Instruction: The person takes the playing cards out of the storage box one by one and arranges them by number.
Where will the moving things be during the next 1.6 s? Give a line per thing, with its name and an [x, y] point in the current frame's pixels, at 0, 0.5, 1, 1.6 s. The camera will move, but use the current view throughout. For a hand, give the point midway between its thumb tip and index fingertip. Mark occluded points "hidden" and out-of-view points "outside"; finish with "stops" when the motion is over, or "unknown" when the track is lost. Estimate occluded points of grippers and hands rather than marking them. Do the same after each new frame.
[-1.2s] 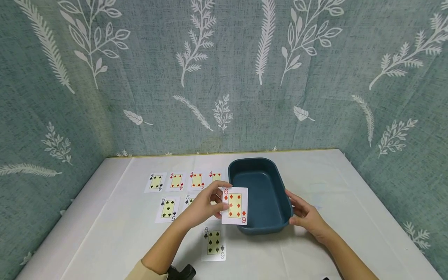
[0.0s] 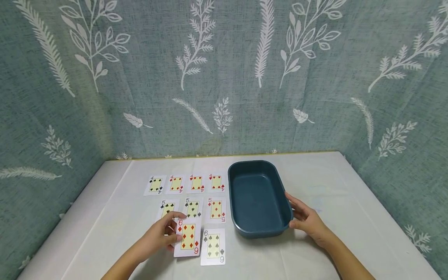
six of diamonds playing card: [188, 236] [184, 248] stops
left hand: [181, 226] [178, 238] stops

